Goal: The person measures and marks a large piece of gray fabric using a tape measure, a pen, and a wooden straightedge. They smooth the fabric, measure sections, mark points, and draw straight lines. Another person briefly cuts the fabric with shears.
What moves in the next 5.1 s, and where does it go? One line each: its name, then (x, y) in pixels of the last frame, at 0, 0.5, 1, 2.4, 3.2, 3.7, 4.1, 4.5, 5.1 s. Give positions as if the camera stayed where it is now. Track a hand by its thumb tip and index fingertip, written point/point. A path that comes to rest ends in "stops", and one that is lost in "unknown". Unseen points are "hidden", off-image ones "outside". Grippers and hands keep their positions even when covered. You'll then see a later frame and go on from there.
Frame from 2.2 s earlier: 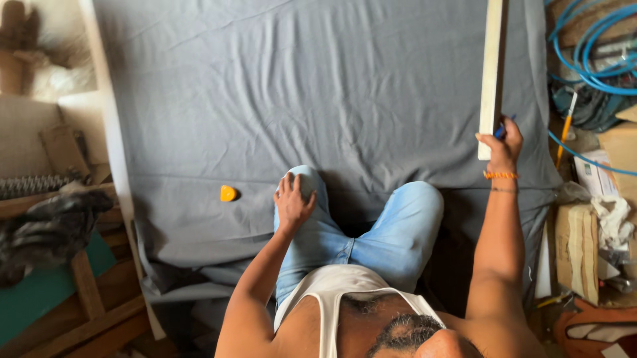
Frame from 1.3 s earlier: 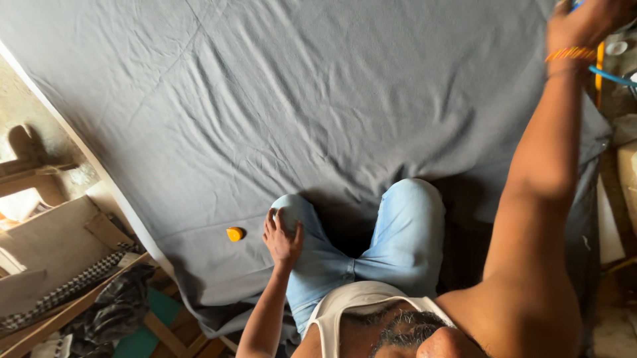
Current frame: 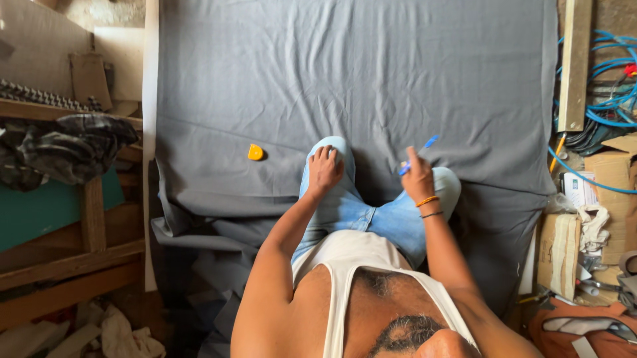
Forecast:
blue pen: (419, 155) (440, 162) (427, 177) (430, 166) (423, 163) (422, 163) (420, 163) (424, 165) (449, 159)
yellow tape measure: (256, 152) (256, 152) (258, 156) hidden hidden hidden (296, 224) (291, 231) (312, 239)
left hand: (343, 159)/(337, 147) (307, 149)/(304, 146) (269, 156)/(252, 136) (339, 276)/(348, 267) unknown
right hand: (403, 162)/(408, 143) (423, 176)/(430, 152) (420, 194)/(415, 173) (411, 180)/(418, 169) (405, 178)/(411, 165) (404, 179)/(411, 166) (402, 180)/(409, 167) (409, 180)/(415, 169) (433, 169)/(438, 161)

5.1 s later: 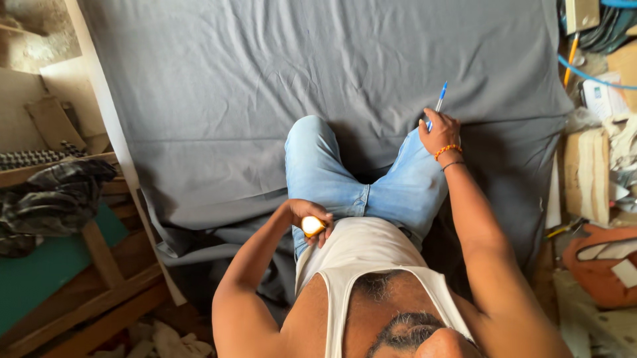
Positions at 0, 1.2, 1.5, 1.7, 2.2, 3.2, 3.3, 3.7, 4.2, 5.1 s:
yellow tape measure: (313, 226) (322, 202) (321, 201) (320, 200) (319, 198) stops
left hand: (330, 214)/(326, 236) (344, 181)/(349, 212) (343, 180)/(350, 212) (342, 179)/(350, 210) (340, 176)/(348, 207) stops
right hand: (422, 121)/(426, 110) (422, 118)/(440, 91) (420, 121)/(440, 87) (421, 118)/(438, 86) (423, 117)/(434, 92) stops

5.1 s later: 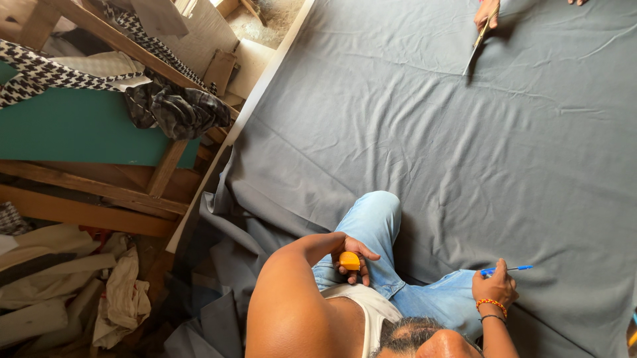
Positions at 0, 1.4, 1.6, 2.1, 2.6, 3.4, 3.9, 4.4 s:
blue pen: (507, 270) (505, 278) (504, 278) (503, 278) (504, 279) (505, 280) stops
yellow tape measure: (349, 261) (343, 268) (343, 267) (342, 268) (342, 268) (342, 270) stops
left hand: (380, 257)/(366, 289) (375, 264)/(361, 297) (375, 265)/(361, 297) (375, 264)/(360, 297) (374, 264)/(360, 298) (375, 266)/(360, 299) stops
right hand: (478, 270)/(502, 255) (479, 280)/(499, 267) stops

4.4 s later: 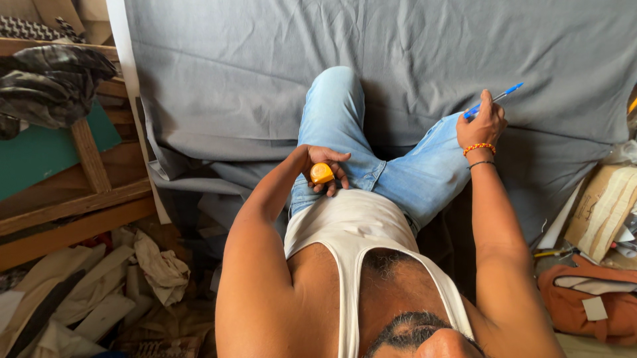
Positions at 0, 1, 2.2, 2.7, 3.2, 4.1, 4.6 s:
blue pen: (494, 99) (495, 101) (492, 100) (492, 101) (492, 102) (492, 101) (541, 145)
yellow tape measure: (321, 173) (321, 176) (322, 179) (315, 183) (315, 184) (318, 187) (368, 89)
left hand: (351, 155)/(347, 191) (351, 157)/(347, 192) (349, 160)/(344, 195) (341, 164)/(338, 197) (342, 166)/(339, 198) (341, 166)/(339, 198) (388, 97)/(382, 76)
right hand: (466, 113)/(485, 89) (467, 115)/(486, 92) (463, 110)/(483, 89) (464, 114)/(481, 91) (467, 117)/(481, 93) (465, 111)/(481, 92) (528, 136)/(545, 127)

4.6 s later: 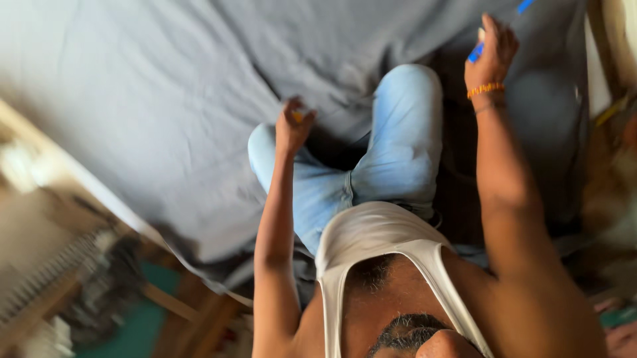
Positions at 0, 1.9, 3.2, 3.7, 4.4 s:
blue pen: (500, 30) (467, 56) (490, 64) (503, 45) (478, 120)
large gray fabric: (289, 80) (289, 80) (289, 80) (289, 80) (357, 172)
left hand: (318, 109)/(301, 94) (299, 78)/(261, 18) (316, 81)/(278, 33) (320, 65)/(287, 22) (397, 294)/(388, 289)
right hand: (479, 31)/(487, 11) (454, 51)/(480, 31) (466, 69)/(484, 53) (478, 48)/(498, 30) (465, 129)/(472, 109)

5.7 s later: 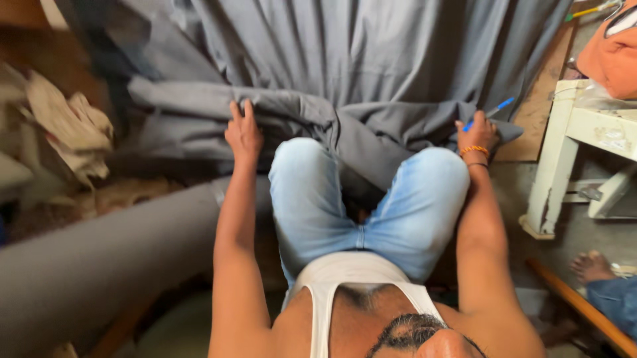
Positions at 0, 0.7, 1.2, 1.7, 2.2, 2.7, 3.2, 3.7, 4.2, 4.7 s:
blue pen: (489, 113) (502, 129) (510, 140) (489, 150) (490, 135) (490, 111) (492, 84) (495, 51) (447, 31) (461, 150)
large gray fabric: (338, 75) (351, 74) (340, 81) (324, 108) (341, 72) (332, 73) (352, 54) (335, 42) (335, 55) (330, 41)
left hand: (255, 127)/(246, 100) (132, 113)/(133, 105) (189, 139)/(188, 131) (177, 197)/(176, 194) (232, 100)/(226, 87) (204, 142)/(203, 139) (155, 91)/(157, 90) (209, 119)/(208, 116) (202, 140)/(199, 140) (200, 137)/(201, 125)
right hand: (454, 118)/(477, 108) (588, 73)/(605, 63) (492, 118)/(505, 121) (471, 132)/(484, 135) (461, 121)/(482, 123) (458, 109)/(477, 109) unknown

